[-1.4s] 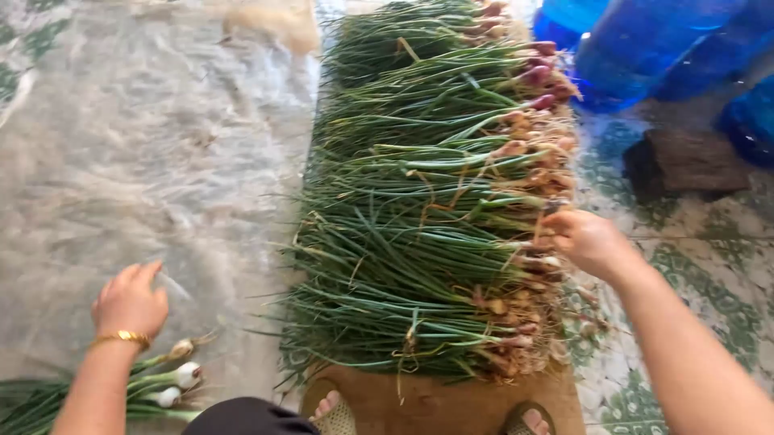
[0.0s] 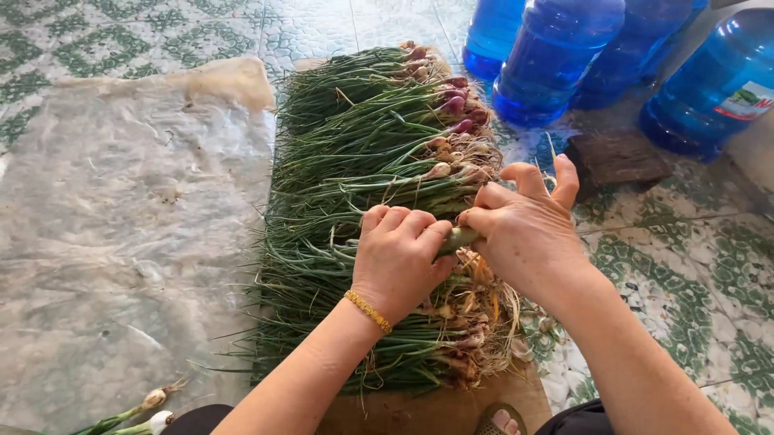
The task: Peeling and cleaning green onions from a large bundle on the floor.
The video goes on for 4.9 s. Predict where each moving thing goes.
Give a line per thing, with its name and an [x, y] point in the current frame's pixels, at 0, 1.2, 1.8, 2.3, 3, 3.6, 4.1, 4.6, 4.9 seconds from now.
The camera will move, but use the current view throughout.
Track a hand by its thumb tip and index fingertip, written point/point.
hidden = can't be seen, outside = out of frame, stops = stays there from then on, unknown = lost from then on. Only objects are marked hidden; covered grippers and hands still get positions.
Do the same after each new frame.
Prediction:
large-bulbed green onion: [450, 240] [421, 250] [403, 246] [394, 247] [378, 240] [386, 244] [390, 234] [404, 235] [380, 255]
left hand: [448, 250]/[445, 225] [445, 238]/[434, 222] [405, 252]/[397, 265] [405, 233]/[411, 234] [390, 219]/[405, 209] [390, 255]/[393, 241] [402, 249]/[392, 221] [423, 250]/[411, 215] [414, 237]/[401, 203]
right hand: [474, 244]/[470, 230] [458, 212]/[450, 203] [615, 161]/[620, 156] [545, 229]/[543, 212] [473, 232]/[463, 233] [679, 152]/[665, 154] [514, 231]/[513, 231] [459, 204]/[459, 206] [573, 264]/[581, 255]

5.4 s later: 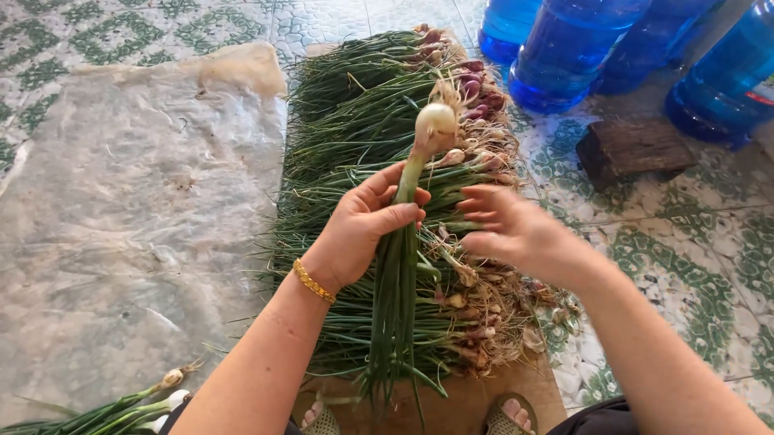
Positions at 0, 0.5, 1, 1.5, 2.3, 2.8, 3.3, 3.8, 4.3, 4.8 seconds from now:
large-bulbed green onion: [399, 236] [258, 167] [240, 131] [354, 177] [276, 193] [259, 205] [198, 223] outside [79, 414] [125, 400]
left hand: [410, 214]/[415, 163] [205, 109]/[171, 31] [217, 67]/[141, 3] [344, 136]/[331, 83] [159, 129]/[157, 93] [173, 150]/[171, 97] [194, 151]/[210, 112] outside [154, 407]/[140, 380] [343, 214]/[357, 176]
right hand: [465, 244]/[461, 194] [427, 274]/[423, 278] [465, 225]/[468, 186] [415, 267]/[406, 232] [515, 248]/[516, 248] [575, 242]/[571, 234] [563, 248]/[564, 236] [571, 248]/[565, 226] [510, 274]/[508, 264] [472, 260]/[479, 254]

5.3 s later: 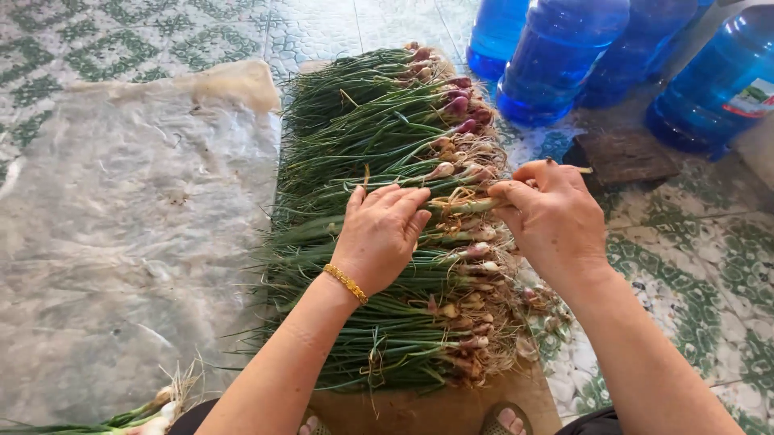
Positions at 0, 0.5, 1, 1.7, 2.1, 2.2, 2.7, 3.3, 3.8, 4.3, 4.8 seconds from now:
white-bulbed green onion: [429, 208] [414, 218] [425, 242] [429, 233] [419, 243] [409, 242] [404, 251] [426, 269] [431, 246] [393, 274] [423, 272]
left hand: [430, 217]/[429, 190] [421, 224]/[433, 205] [436, 218]/[424, 199] [432, 229]/[429, 221] [432, 237]/[426, 230] [422, 239]/[418, 230] [417, 219]/[419, 216] [433, 233]/[429, 203] [433, 237]/[433, 222] [394, 220]/[406, 214] [407, 220]/[408, 215]
right hand: [499, 211]/[498, 193] [460, 191]/[456, 210] [443, 208]/[447, 213] [466, 206]/[468, 212] [521, 185]/[519, 188] [563, 181]/[562, 184] [489, 214]/[502, 201] [444, 214]/[448, 218] [459, 217]/[473, 219] [570, 226]/[575, 224] [414, 255]/[420, 237]

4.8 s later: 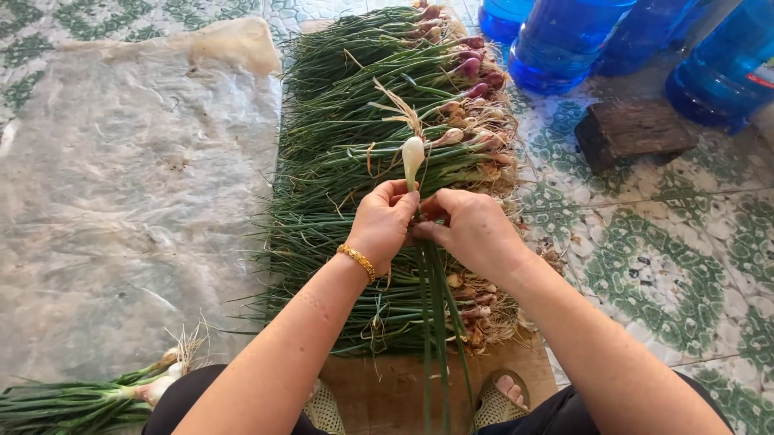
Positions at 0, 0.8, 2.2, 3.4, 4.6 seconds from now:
white-bulbed green onion: [426, 248] [415, 233] [426, 209] [422, 191] [427, 196]
left hand: [412, 192]/[413, 188] [397, 181]/[403, 171] [425, 166]/[403, 167] [405, 164]/[397, 149] [412, 151]/[393, 154]
right hand: [419, 230]/[426, 211] [558, 225]/[563, 199] [428, 231]/[432, 195] [629, 154]/[630, 144] [470, 200]/[462, 199]

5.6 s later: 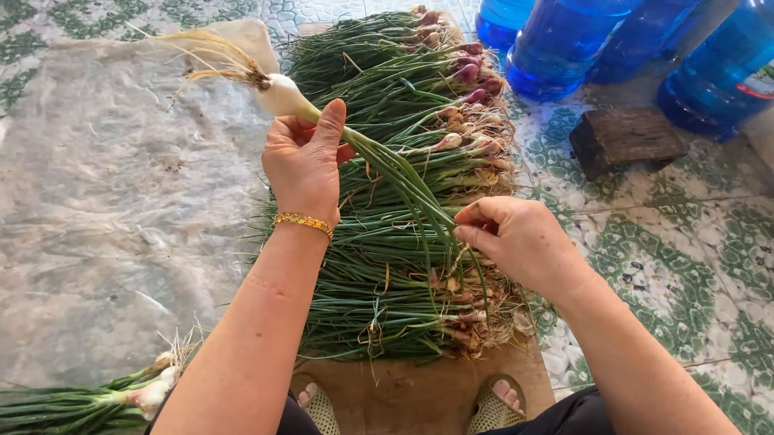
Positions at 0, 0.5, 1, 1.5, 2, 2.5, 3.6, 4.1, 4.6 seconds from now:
white-bulbed green onion: [377, 155] [374, 149] [306, 115] [304, 111] [296, 115] [297, 107] [285, 101] [205, 110] [1, 281]
left hand: [339, 100]/[319, 120] [323, 93]/[303, 118] [238, 73]/[225, 95] [218, 73]/[212, 92] [193, 66]/[191, 89] [199, 66]/[197, 87] [177, 58]/[185, 80] [94, 66]/[91, 88] [20, 296]/[22, 297]
right hand: [463, 237]/[461, 232] [472, 211]/[466, 212] [598, 221]/[599, 213] [460, 240]/[463, 205] [483, 214]/[478, 214] [458, 239]/[448, 233] [422, 242]/[418, 244] [489, 236]/[484, 244] [513, 275]/[539, 289]

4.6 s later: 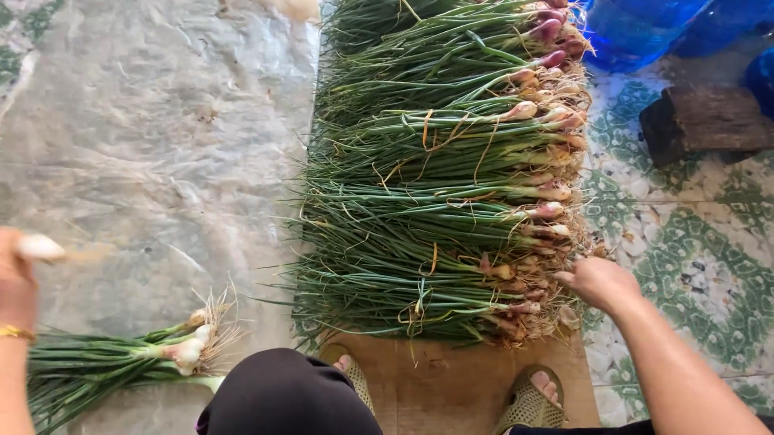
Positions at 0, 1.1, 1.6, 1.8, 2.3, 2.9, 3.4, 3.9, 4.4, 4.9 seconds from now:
white-bulbed green onion: [27, 248] [116, 341] stops
slender brown-skinned green onion: hidden [529, 214] [512, 200] [501, 206] [496, 221] [487, 223] [486, 226] [472, 227] [478, 221] [495, 224]
left hand: [46, 264]/[48, 266] [512, 222]/[521, 180] [520, 218]/[519, 196] [512, 219]/[508, 193] [512, 220]/[507, 214] [516, 197]/[511, 196] [504, 179]/[508, 183] [490, 173]/[495, 170] [482, 165]/[479, 153] [506, 185]/[493, 170]
right hand: [559, 279]/[586, 296] [610, 228]/[588, 212] [554, 190]/[548, 182] [530, 194]/[528, 209] [549, 189]/[550, 200] [526, 199]/[516, 208] [509, 230]/[503, 234] [543, 183]/[526, 181] [579, 186]/[578, 170] [498, 204]/[501, 196]

